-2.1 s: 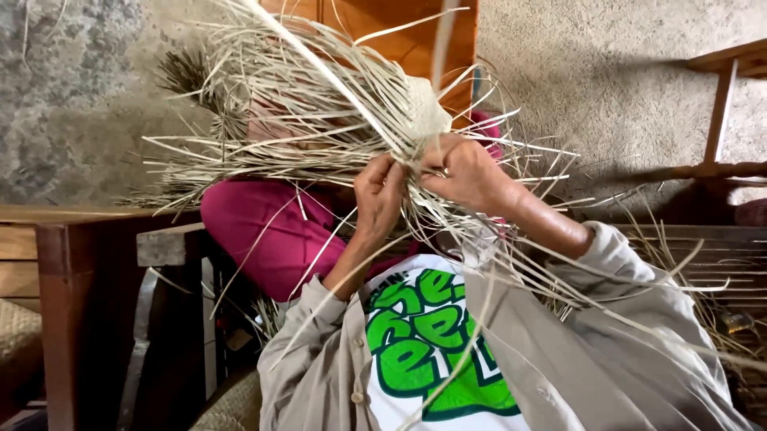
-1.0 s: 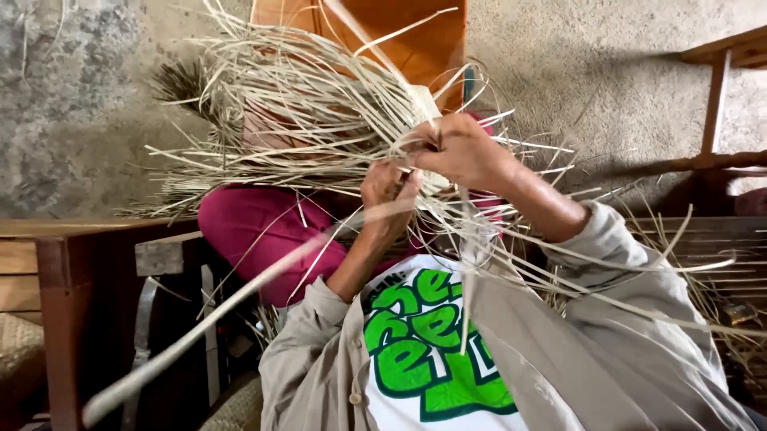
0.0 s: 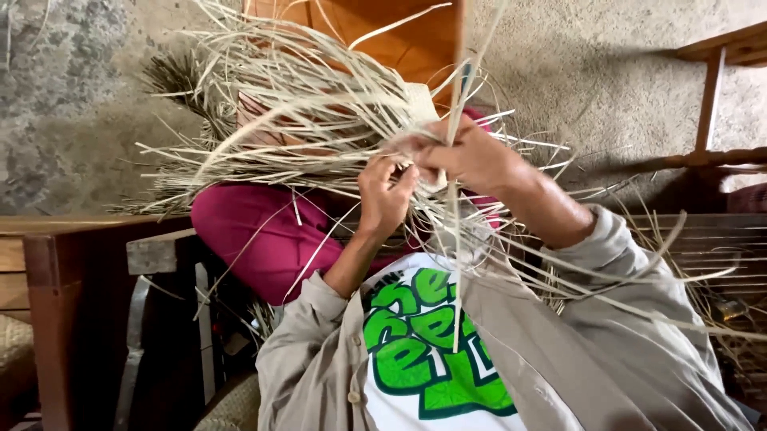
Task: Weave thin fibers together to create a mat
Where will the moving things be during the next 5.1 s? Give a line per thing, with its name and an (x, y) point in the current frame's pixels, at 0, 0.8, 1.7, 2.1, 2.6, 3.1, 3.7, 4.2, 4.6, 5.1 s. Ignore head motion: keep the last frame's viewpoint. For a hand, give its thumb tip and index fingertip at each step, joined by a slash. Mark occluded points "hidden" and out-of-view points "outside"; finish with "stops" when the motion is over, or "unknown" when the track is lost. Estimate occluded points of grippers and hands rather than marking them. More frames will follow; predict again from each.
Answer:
partly woven straw mat with loose fibers: (405, 122) (407, 130) (402, 132) (399, 125) (409, 128) (398, 126) (382, 112) (390, 121) (390, 119) (386, 126)
left hand: (420, 171)/(417, 165) (408, 158)/(399, 158) (287, 92)/(270, 96) (361, 169)/(358, 174) (411, 161)/(406, 173) (398, 150)/(389, 166) (392, 145)/(383, 151) (371, 139)/(375, 151) (392, 193)/(382, 187) (379, 174)/(378, 174)
right hand: (421, 163)/(404, 158) (468, 216)/(424, 196) (425, 193)/(431, 201) (415, 178)/(417, 188) (438, 203)/(443, 206) (431, 175)/(423, 157) (388, 149)/(394, 142) (359, 219)/(362, 209) (402, 165)/(418, 170) (406, 172)/(417, 174)

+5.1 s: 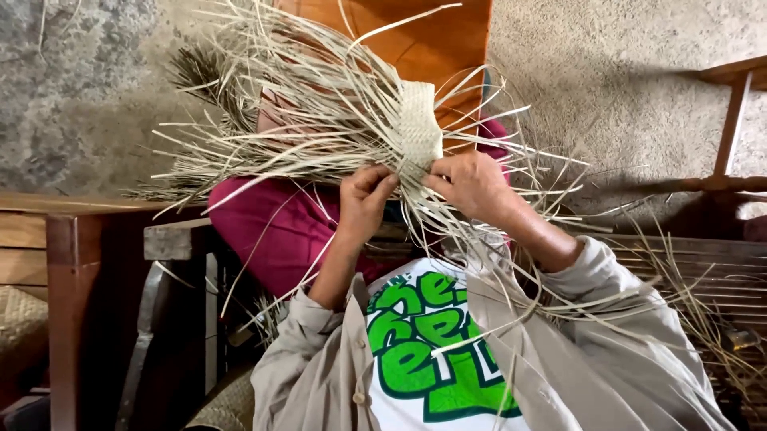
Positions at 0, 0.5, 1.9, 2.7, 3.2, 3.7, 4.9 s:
partly woven straw mat with loose fibers: (409, 129) (405, 118) (429, 125) stops
left hand: (397, 176)/(396, 176) (403, 174)/(400, 173) (429, 170)/(426, 166) (421, 165)/(426, 166) (433, 166)/(429, 176) (439, 171)/(437, 171) (450, 164)/(444, 168)
right hand: (424, 177)/(436, 179) (390, 166)/(397, 163) (446, 187)/(447, 182) (434, 183)/(445, 186) (453, 187)/(474, 196) (447, 166)/(430, 171) (454, 168)/(447, 181)

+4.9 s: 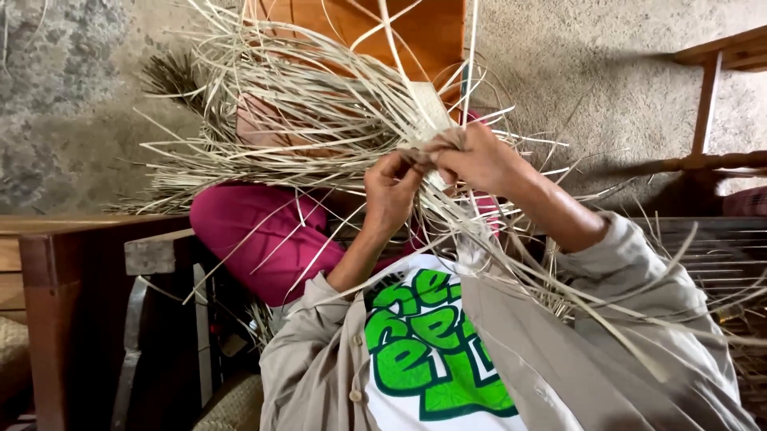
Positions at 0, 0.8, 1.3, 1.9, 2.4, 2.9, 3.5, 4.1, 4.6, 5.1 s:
partly woven straw mat with loose fibers: (410, 122) (394, 116) (395, 133) (395, 143) (393, 137) (389, 129) (390, 131) (391, 130) (387, 133) (385, 127)
left hand: (430, 160)/(425, 164) (384, 135)/(387, 141) (392, 165)/(384, 160) (318, 110)/(323, 115) (366, 175)/(361, 181) (387, 157)/(377, 165) (382, 154)/(375, 156) (376, 200)/(375, 206) (376, 182)/(374, 180) (382, 184)/(380, 182)
right hand: (434, 163)/(428, 177) (403, 179)/(411, 170) (484, 135)/(441, 158) (407, 212)/(422, 228) (391, 197)/(402, 218) (393, 173)/(391, 162) (352, 203)/(350, 204) (395, 183)/(414, 197) (397, 186)/(410, 198) (369, 176)/(379, 169)

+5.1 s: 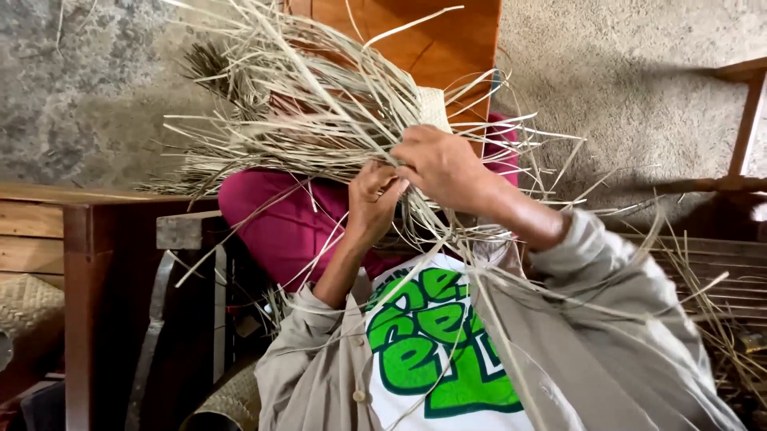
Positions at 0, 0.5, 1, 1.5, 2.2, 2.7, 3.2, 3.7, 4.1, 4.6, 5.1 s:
partly woven straw mat with loose fibers: (413, 122) (411, 116) (421, 127) (431, 127) (432, 124) (439, 129) (434, 123) (440, 131) (444, 129) (437, 124) (438, 134)
left hand: (406, 179)/(404, 176) (404, 174)/(401, 177) (406, 168)/(410, 171) (427, 173)/(426, 166) (421, 165)/(425, 165) (436, 165)/(437, 165) (440, 172)/(442, 165) (445, 168)/(443, 169) (454, 171)/(451, 169) (452, 165)/(451, 161) (429, 159)/(431, 159)
right hand: (394, 169)/(404, 163) (386, 158)/(391, 158) (402, 199)/(402, 193) (442, 186)/(440, 183) (433, 181)/(437, 178) (451, 181)/(452, 176) (442, 163)/(431, 156) (451, 199)/(459, 195) (463, 179)/(460, 180) (452, 159)/(455, 159) (469, 239)/(453, 213)

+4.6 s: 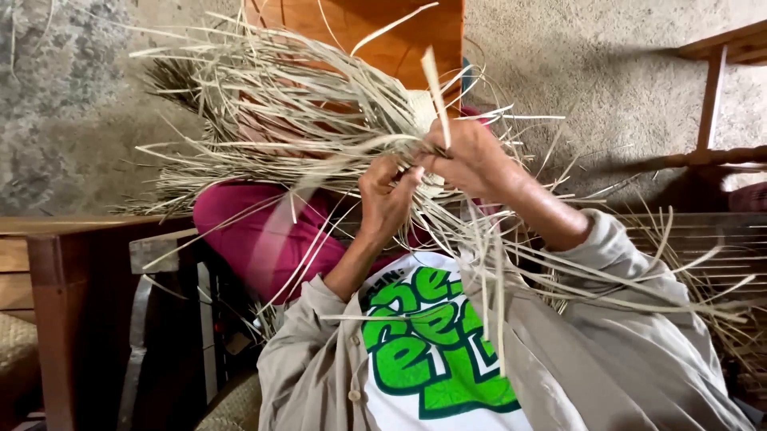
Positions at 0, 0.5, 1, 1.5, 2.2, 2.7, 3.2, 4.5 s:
partly woven straw mat with loose fibers: (406, 126) (408, 135) (411, 131) (404, 138) (400, 120) (385, 117) (381, 115) (387, 121)
left hand: (424, 165)/(423, 161) (402, 160)/(405, 160) (416, 164)/(406, 166) (308, 98)/(307, 102) (401, 156)/(393, 162) (383, 150)/(374, 152) (393, 143)/(385, 149) (378, 167)/(375, 167)
right hand: (424, 159)/(427, 159) (446, 238)/(429, 213) (420, 183)/(436, 199) (425, 201)/(446, 211) (405, 193)/(408, 202) (383, 162)/(373, 147) (386, 150)/(386, 140) (399, 171)/(406, 181)

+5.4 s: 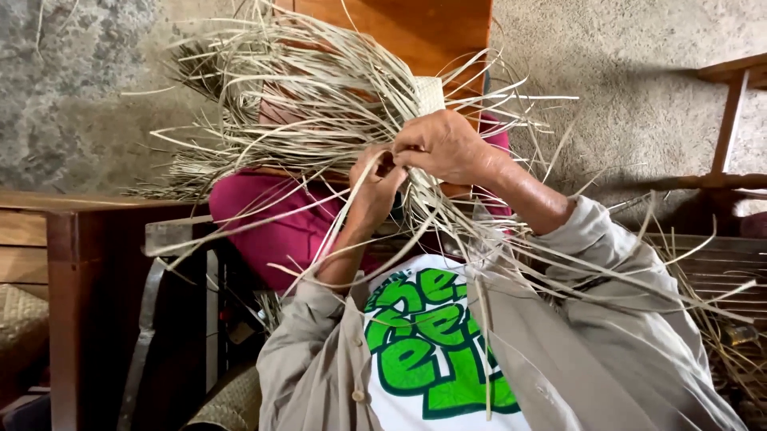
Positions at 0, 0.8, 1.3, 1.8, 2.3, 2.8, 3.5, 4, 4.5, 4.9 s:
partly woven straw mat with loose fibers: (410, 117) (419, 127) (428, 128) (427, 122) (427, 130) (433, 130) (422, 123) (424, 126) (437, 127) (430, 120)
left hand: (402, 165)/(400, 152) (412, 172)/(412, 168) (428, 173)/(426, 172) (431, 176)/(428, 173) (422, 165)/(426, 168) (439, 173)/(439, 174) (432, 166)/(431, 179) (425, 167)/(428, 168) (447, 167)/(442, 171) (439, 167)/(442, 156)
right hand: (391, 160)/(395, 162) (419, 188)/(416, 180) (432, 188)/(441, 188) (420, 168)/(406, 153) (431, 194)/(437, 195) (449, 189)/(448, 187) (429, 163)/(436, 158) (431, 191)/(446, 183) (460, 191)/(455, 190) (429, 167)/(435, 178)

